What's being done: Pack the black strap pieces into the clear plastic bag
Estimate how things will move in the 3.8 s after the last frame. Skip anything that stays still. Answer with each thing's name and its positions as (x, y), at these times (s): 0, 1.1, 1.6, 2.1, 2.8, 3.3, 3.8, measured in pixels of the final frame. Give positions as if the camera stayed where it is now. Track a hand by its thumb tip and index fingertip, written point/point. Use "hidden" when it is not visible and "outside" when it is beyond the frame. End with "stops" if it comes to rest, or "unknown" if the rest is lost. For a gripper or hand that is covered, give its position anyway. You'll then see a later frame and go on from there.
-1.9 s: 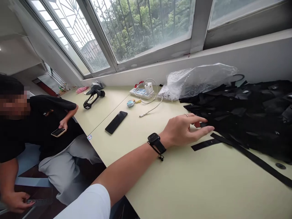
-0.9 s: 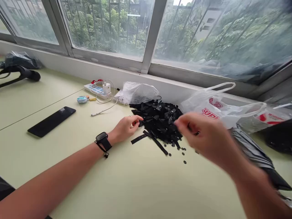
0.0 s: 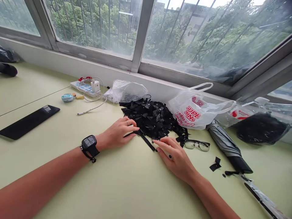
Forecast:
clear plastic bag: (129, 91) (129, 91) (129, 91) (129, 91) (129, 91) (130, 86) (136, 85)
handful of black strap pieces: hidden hidden hidden hidden (152, 115) (153, 108) (147, 113)

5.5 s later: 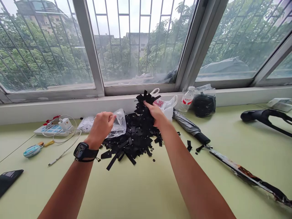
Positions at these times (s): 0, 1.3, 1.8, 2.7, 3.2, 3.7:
clear plastic bag: (116, 123) (104, 109) (127, 120) (125, 138) (115, 138) (115, 141)
handful of black strap pieces: (145, 108) (124, 121) (124, 128) (122, 146) (112, 150) (113, 152)
left hand: (116, 116)/(115, 119) (125, 116)/(123, 118) (134, 116)/(137, 116) (124, 108)/(121, 114) (112, 119)/(108, 124) (113, 121)/(116, 120)
right hand: (143, 100)/(144, 102) (120, 118)/(117, 118) unknown

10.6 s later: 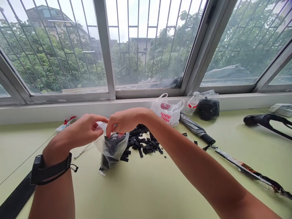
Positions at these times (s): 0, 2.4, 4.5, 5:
clear plastic bag: (113, 149) (97, 153) (101, 162) (110, 159)
handful of black strap pieces: hidden (131, 119) (99, 131) (107, 137)
left hand: (105, 132)/(111, 127) (87, 142)/(97, 127) (98, 143)/(103, 139) (101, 141)/(110, 131)
right hand: (119, 132)/(107, 140) (130, 120)/(131, 122) (107, 144)/(103, 141) unknown

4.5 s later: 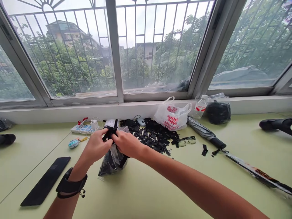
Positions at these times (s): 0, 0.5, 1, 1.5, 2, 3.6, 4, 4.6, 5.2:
clear plastic bag: (113, 158) (121, 156) (136, 160) (135, 158) (136, 155) (125, 148) (114, 150) (113, 150) (113, 155)
handful of black strap pieces: (111, 131) (118, 136) (126, 142) (135, 150) (135, 149) hidden hidden hidden hidden
short black strap piece: hidden outside outside outside outside (213, 214) (182, 201) (147, 189) hidden
left hand: (111, 141)/(114, 138) (114, 139)/(121, 131) (117, 142)/(128, 142) (127, 134)/(124, 144) (124, 134)/(127, 136) (119, 126)/(122, 125) (107, 142)/(110, 139) (106, 155)/(111, 150) (107, 155)/(109, 154)

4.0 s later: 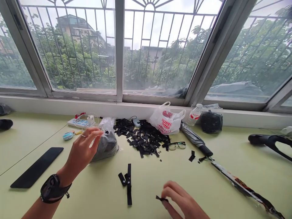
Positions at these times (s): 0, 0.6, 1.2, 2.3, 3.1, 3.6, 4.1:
clear plastic bag: (105, 145) (104, 144) (103, 149) (116, 158) (108, 151) (110, 151) (111, 151)
handful of black strap pieces: hidden hidden hidden (149, 142) (142, 141) (152, 143) (149, 116)
short black strap piece: (162, 199) (131, 186) hidden hidden hidden hidden hidden
left hand: (99, 137)/(102, 134) (97, 149)/(102, 144) (98, 149)/(100, 147) (112, 162)/(109, 138) (108, 153)/(107, 141) (109, 157)/(107, 140) (107, 153)/(103, 135)
right hand: (158, 197)/(156, 201) (134, 186)/(128, 187) (115, 144)/(113, 146) (160, 163)/(158, 150) (139, 145)/(139, 144) (148, 133)/(154, 141) (153, 100)/(151, 107)

